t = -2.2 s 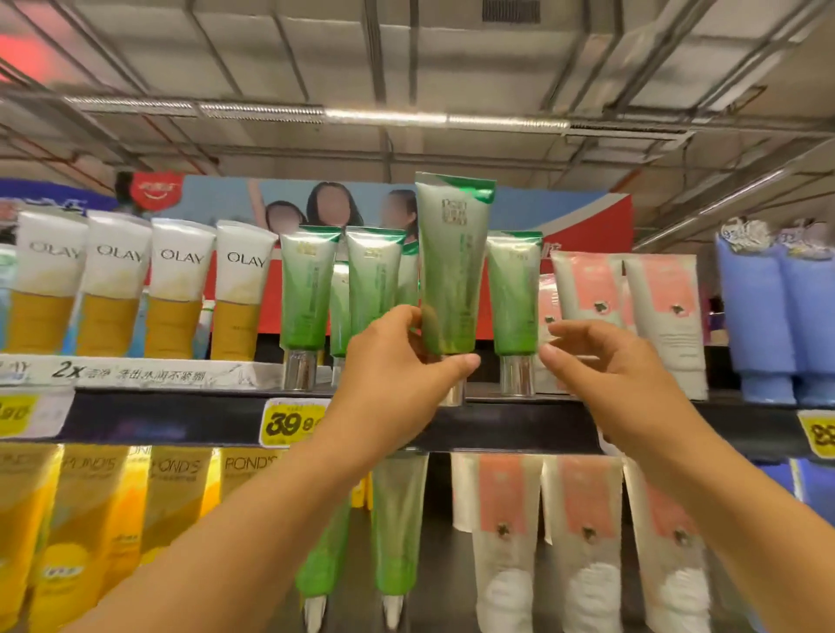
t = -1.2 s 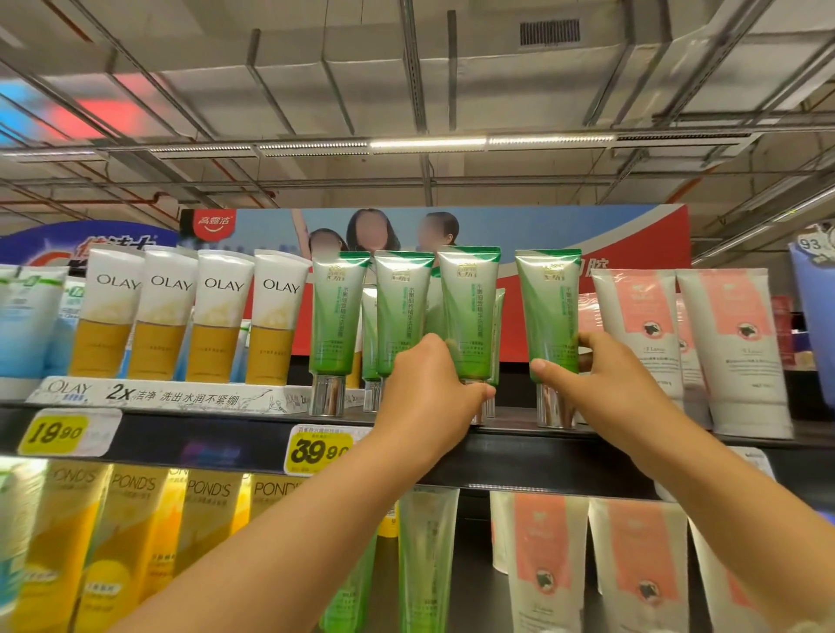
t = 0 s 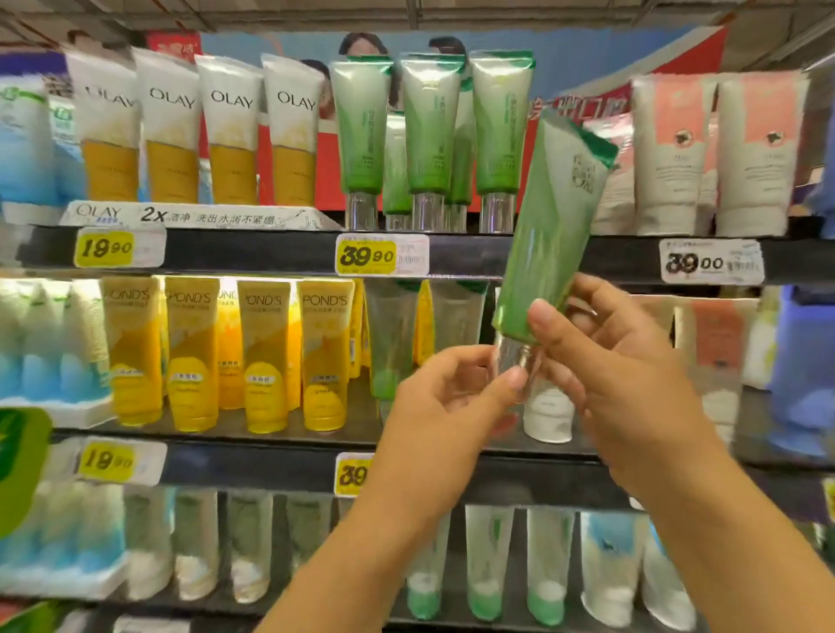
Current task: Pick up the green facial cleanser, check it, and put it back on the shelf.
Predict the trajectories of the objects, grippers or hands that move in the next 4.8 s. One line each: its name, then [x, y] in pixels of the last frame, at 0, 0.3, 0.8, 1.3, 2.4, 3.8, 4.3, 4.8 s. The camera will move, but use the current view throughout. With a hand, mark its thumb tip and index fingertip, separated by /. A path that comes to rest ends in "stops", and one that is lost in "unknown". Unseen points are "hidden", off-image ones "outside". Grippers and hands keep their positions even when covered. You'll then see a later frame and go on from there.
green cleanser tube with silver cap: [547, 248] [472, 417] outside outside outside outside outside outside
left hand: [525, 373]/[525, 355] [465, 538]/[474, 508] outside outside outside outside outside outside
right hand: [539, 316]/[525, 274] [470, 477]/[462, 434] [391, 624]/[381, 603] outside outside outside outside outside

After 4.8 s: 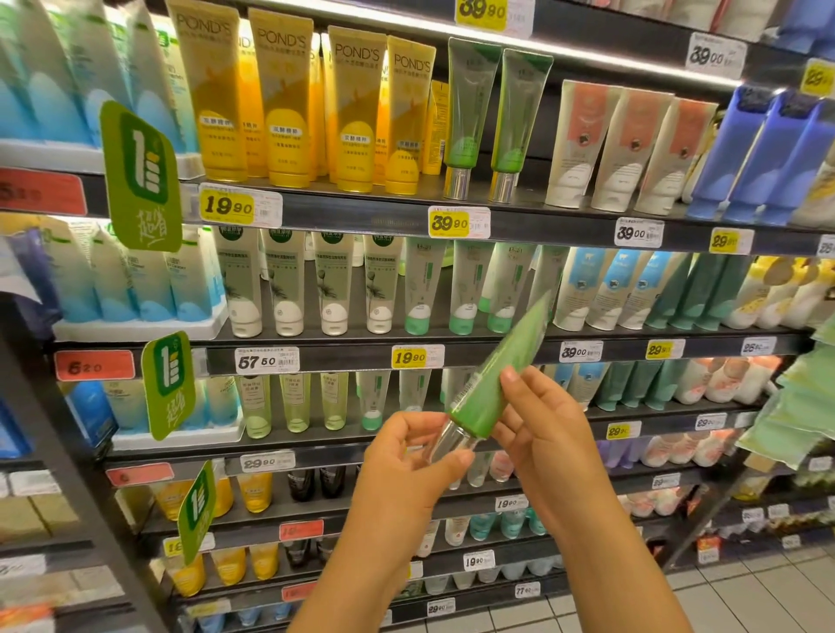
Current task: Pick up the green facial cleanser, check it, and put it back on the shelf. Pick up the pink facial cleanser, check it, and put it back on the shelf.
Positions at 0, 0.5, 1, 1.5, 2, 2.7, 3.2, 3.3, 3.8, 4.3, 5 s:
green cleanser tube with silver cap: [497, 378] [503, 395] [489, 360] [464, 366] [521, 293] [710, 62] outside outside outside outside outside
left hand: [469, 455]/[450, 420] [476, 462]/[462, 423] [472, 431]/[473, 404] [458, 402]/[485, 400] [536, 357]/[524, 335] [701, 142]/[678, 114] [747, 55]/[733, 21] [744, 19]/outside outside outside outside
right hand: [502, 373]/[482, 367] [513, 365]/[490, 366] [513, 331]/[488, 328] [473, 322]/[453, 330] [530, 262]/[506, 276] [720, 62]/[695, 39] outside outside outside outside outside

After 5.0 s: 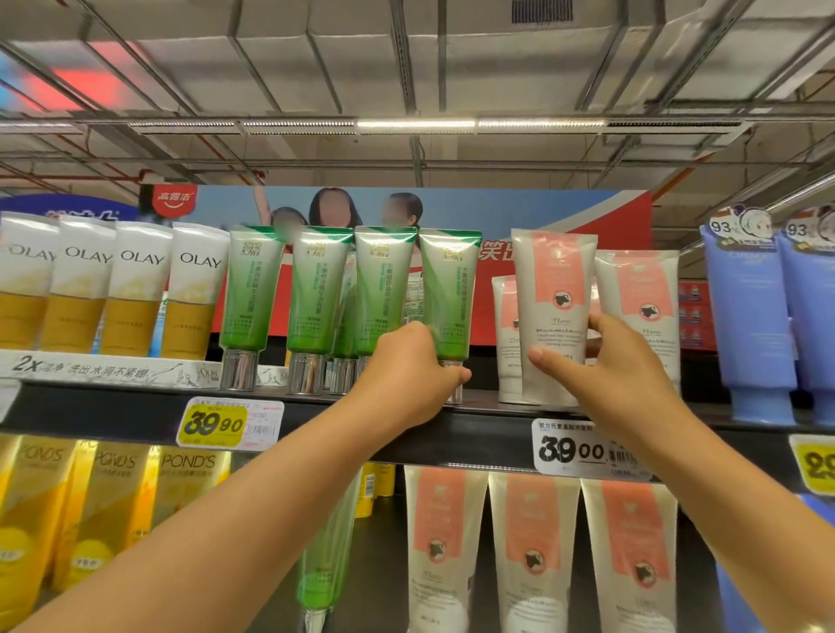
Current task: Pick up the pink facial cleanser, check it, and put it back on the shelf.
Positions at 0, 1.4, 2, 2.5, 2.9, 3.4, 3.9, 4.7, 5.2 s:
pink and white cleanser tube: [553, 317] outside outside outside hidden hidden hidden hidden hidden
left hand: [471, 363]/[443, 354] outside outside outside unknown
right hand: [524, 344]/[544, 320] outside outside outside unknown

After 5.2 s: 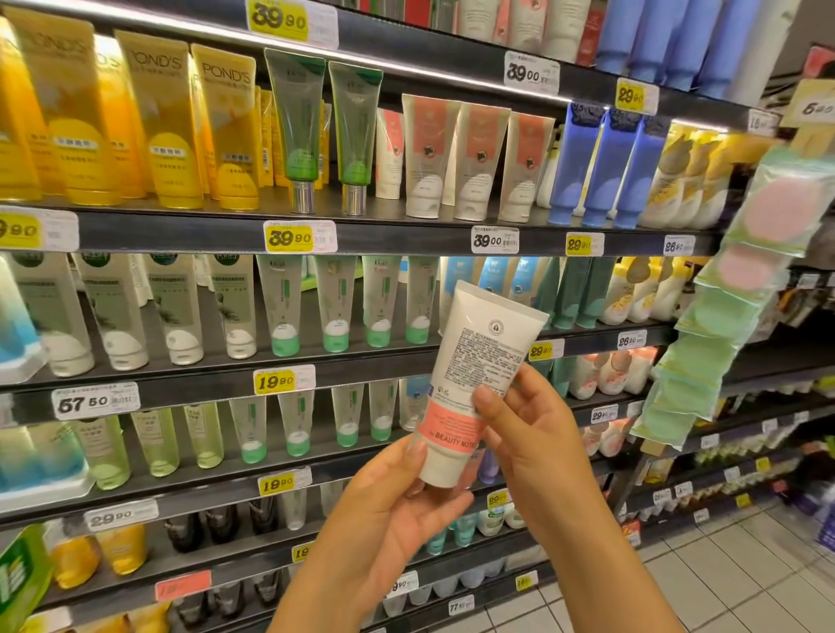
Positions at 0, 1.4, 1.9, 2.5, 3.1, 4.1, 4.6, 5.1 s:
pink and white cleanser tube: [474, 382] [467, 383] [471, 402] [463, 394] [465, 413] [530, 156] [496, 3] outside
pink and white cleanser tube: [565, 26] [565, 26] [565, 26] [565, 26] [565, 26] [565, 26] [565, 26] [569, 3]
left hand: [431, 448]/[462, 433] [432, 445]/[422, 390] [451, 465]/[440, 404] [461, 466]/[459, 448] [453, 451]/[474, 451] [596, 183]/[559, 146] [592, 33]/[555, 12] [535, 29]/[523, 14]
right hand: [473, 393]/[469, 356] [476, 376]/[449, 364] [489, 375]/[458, 371] [485, 387]/[479, 360] [478, 383]/[474, 387] [583, 134]/[582, 103] [598, 16]/outside [560, 24]/outside

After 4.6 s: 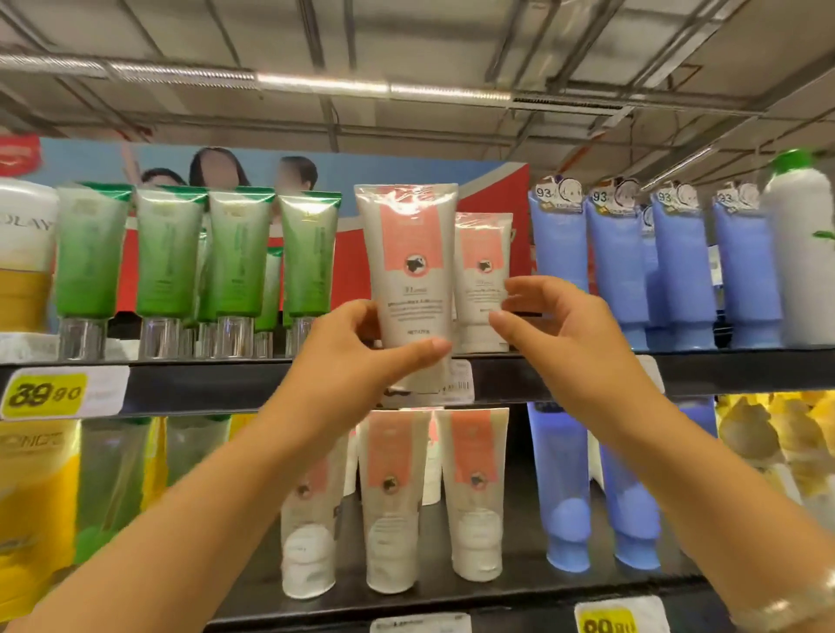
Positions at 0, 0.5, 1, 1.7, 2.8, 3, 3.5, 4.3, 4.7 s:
pink and white cleanser tube: [411, 287] [391, 280] [394, 285] [404, 292] stops
pink and white cleanser tube: [481, 279] [481, 281] [481, 282] [498, 253] outside outside outside outside outside
left hand: [453, 346]/[423, 313] [427, 321]/[407, 309] [428, 328]/[386, 293] [425, 311]/[402, 269] outside outside outside outside outside
right hand: [485, 308]/[494, 276] [469, 306]/[486, 274] [458, 305]/[474, 285] [469, 286]/[472, 273] outside outside outside outside outside

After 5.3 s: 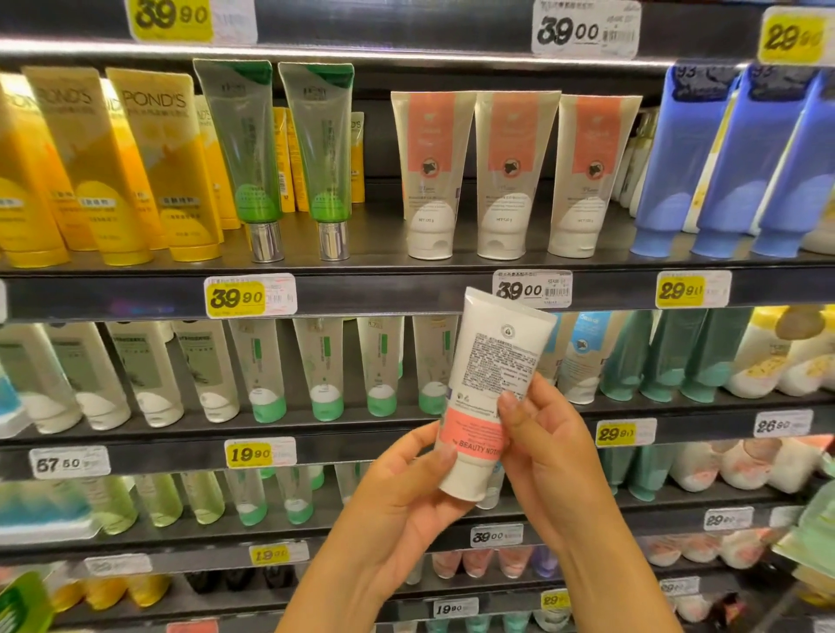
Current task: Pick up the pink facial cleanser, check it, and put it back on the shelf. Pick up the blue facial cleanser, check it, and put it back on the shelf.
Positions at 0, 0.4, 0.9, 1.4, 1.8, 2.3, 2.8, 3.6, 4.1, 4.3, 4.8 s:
pink and white cleanser tube: [489, 393] [490, 387] [503, 402] [484, 401] [485, 434] [450, 444] [459, 468] [737, 93] outside outside outside
left hand: [469, 451]/[477, 425] [451, 442]/[467, 430] [451, 439]/[489, 441] [466, 472]/[443, 416] [462, 506]/[453, 431] [433, 542]/[408, 469] [413, 547]/[462, 535] [687, 183]/[721, 181] outside outside outside
right hand: [496, 396]/[486, 357] [507, 396]/[499, 362] [504, 394]/[483, 367] [495, 410]/[473, 384] [489, 419]/[463, 399] [460, 434]/[437, 404] [467, 450]/[447, 412] [771, 71]/[711, 78] outside outside outside

